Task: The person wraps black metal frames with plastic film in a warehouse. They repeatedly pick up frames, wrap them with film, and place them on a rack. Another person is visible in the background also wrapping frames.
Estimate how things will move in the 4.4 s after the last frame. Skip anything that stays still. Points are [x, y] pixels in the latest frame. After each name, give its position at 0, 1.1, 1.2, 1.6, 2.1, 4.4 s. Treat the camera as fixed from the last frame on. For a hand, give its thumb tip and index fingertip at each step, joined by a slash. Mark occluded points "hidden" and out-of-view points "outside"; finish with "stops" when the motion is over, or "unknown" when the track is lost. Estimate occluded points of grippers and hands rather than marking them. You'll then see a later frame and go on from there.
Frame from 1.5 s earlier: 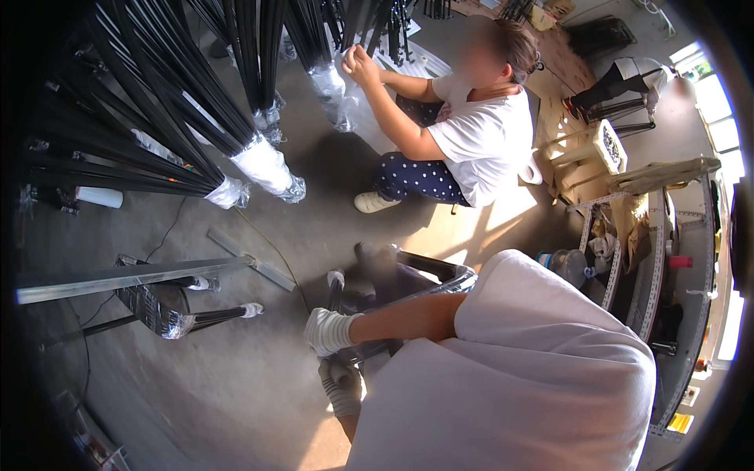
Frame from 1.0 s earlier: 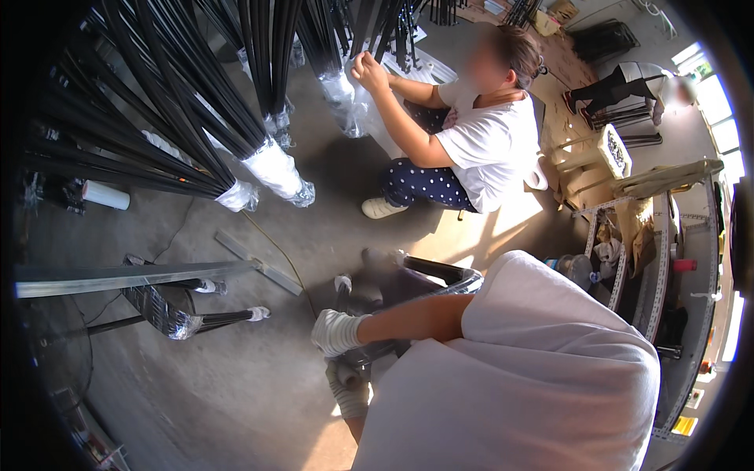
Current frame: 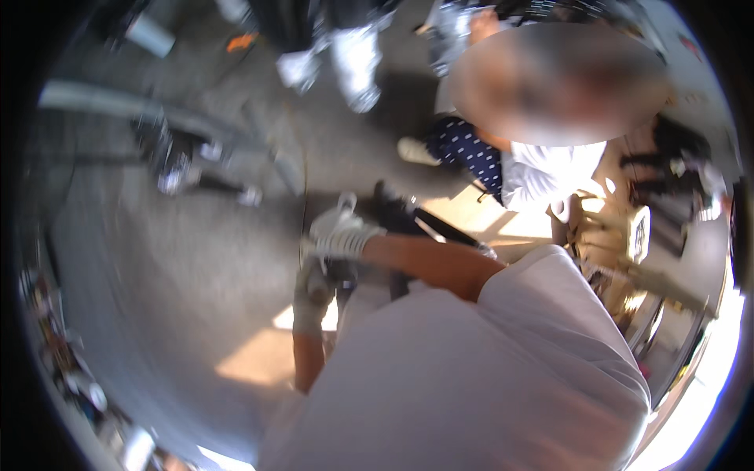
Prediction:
film-wrapped bundle of black metal frames: [383, 241] [403, 244] [404, 243] [400, 247] [400, 247] [390, 262]
small roll of plastic film: [320, 280] [328, 208] [347, 196] [358, 263] [373, 279] hidden
left hand: [306, 264]/[317, 258] [359, 214]/[364, 207] [356, 209]/[364, 206] [350, 249]/[360, 247] [356, 268]/[369, 262] [340, 266]/[355, 246]
right hand: [319, 246]/[328, 242] [318, 224]/[330, 216] [335, 210]/[348, 202] [386, 232]/[399, 234] [365, 216]/[381, 216] [335, 255]/[340, 242]

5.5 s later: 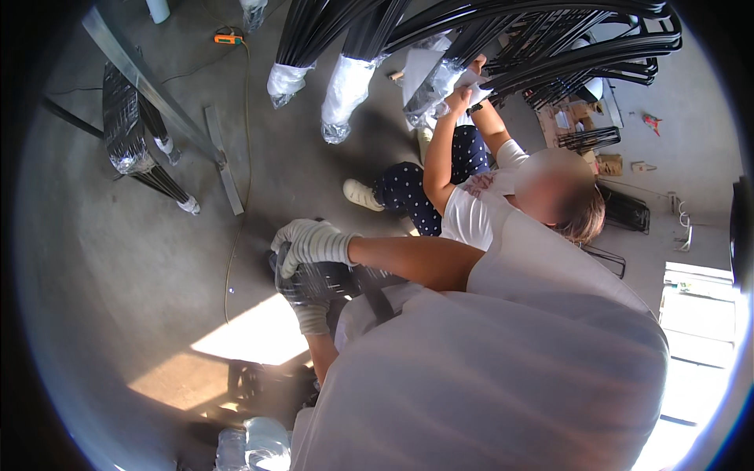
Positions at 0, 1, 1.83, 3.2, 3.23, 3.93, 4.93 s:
film-wrapped bundle of black metal frames: [336, 280] [340, 296] [351, 255] [375, 259] [376, 260] [340, 275] [326, 268]
small roll of plastic film: hidden [287, 308] [250, 324] [351, 204] [352, 203] [339, 192] [336, 187]
left hand: [296, 261]/[294, 251] [265, 300]/[267, 293] [225, 293]/[236, 292] [368, 205]/[356, 194] [367, 204]/[355, 194] [321, 183]/[329, 188] [316, 178]/[323, 182]
right hand: [292, 275]/[281, 249] [278, 291]/[276, 283] [274, 298]/[270, 282] [505, 79]/[514, 71] [511, 72]/[516, 62] [369, 187]/[369, 176] [363, 185]/[364, 173]

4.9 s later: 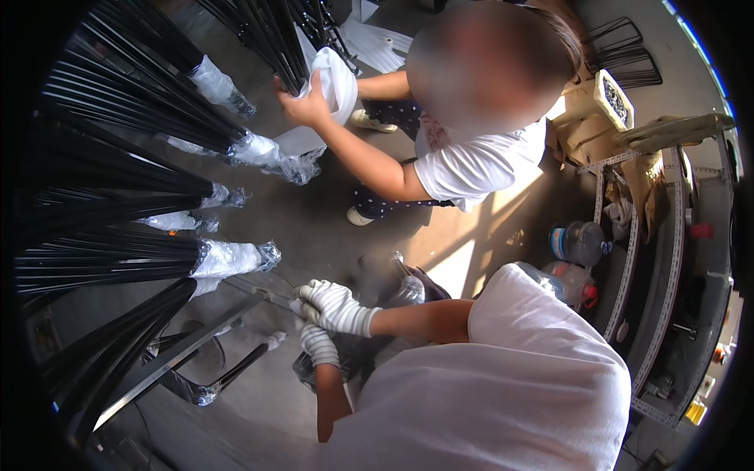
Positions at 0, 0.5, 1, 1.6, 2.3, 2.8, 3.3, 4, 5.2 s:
film-wrapped bundle of black metal frames: [359, 351] [367, 344] [369, 336] [367, 331] [360, 305] [358, 330] [292, 410] [249, 427] [190, 355]
small roll of plastic film: [304, 309] [303, 305] [299, 300] [299, 299] [325, 295] [346, 369] outside [212, 470] [189, 438]
left hand: [292, 306]/[302, 297] [294, 297]/[302, 291] [296, 296]/[305, 283] [297, 292]/[301, 284] [302, 353]/[285, 345] [307, 390]/[306, 375] outside outside/[210, 462] [152, 363]/[157, 356]
right hand: [307, 307]/[301, 294] [304, 304]/[299, 290] [297, 309]/[302, 286] [297, 305]/[302, 286] [359, 304]/[344, 289] [385, 363]/[360, 343] outside/[271, 452] [228, 469]/[226, 453] [199, 436]/[201, 420]

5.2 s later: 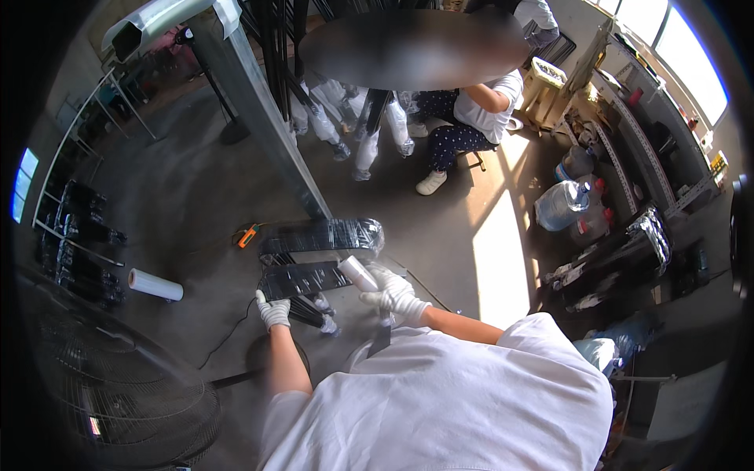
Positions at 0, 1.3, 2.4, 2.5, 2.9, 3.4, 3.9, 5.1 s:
film-wrapped bundle of black metal frames: [312, 278] [308, 266] [326, 261] stops
small roll of plastic film: [359, 276] [343, 239] [321, 217] stops
bundle of black U-shaped frames with white-wrapped ends: [375, 106] [375, 106] [375, 106] [375, 106] [375, 106] [400, 7] [414, 9] outside
left hand: [258, 288]/[268, 278] [306, 296]/[313, 285] [348, 196]/[356, 185] [356, 168]/[364, 160] [329, 62]/[323, 62] [326, 41]/[321, 36] [253, 74]/[234, 66] [73, 181]/[74, 171]
right hand: [364, 297]/[367, 271] [348, 253]/[363, 240] [376, 168]/[380, 153] [403, 138]/[404, 125] [409, 84]/[414, 67] [381, 70]/[406, 51] [385, 79]/[393, 59] [380, 6]/outside

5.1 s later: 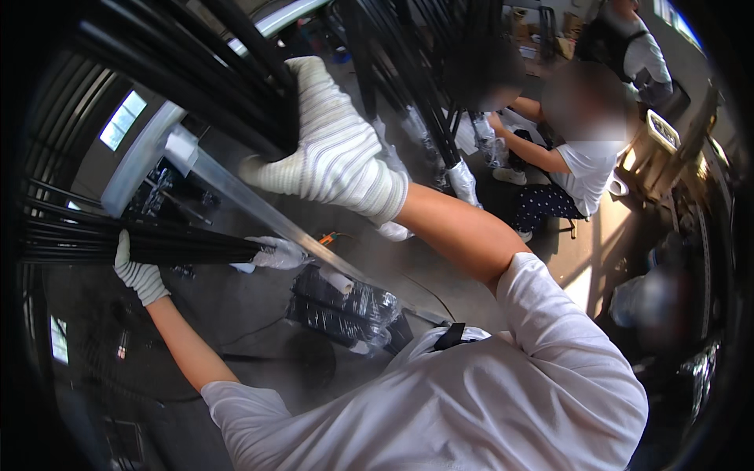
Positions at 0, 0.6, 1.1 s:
bundle of black U-shaped frames with white-wrapped ends: [177, 65] hidden [321, 446]
right hand: [250, 166]/[281, 79] outside [413, 448]/[425, 375]

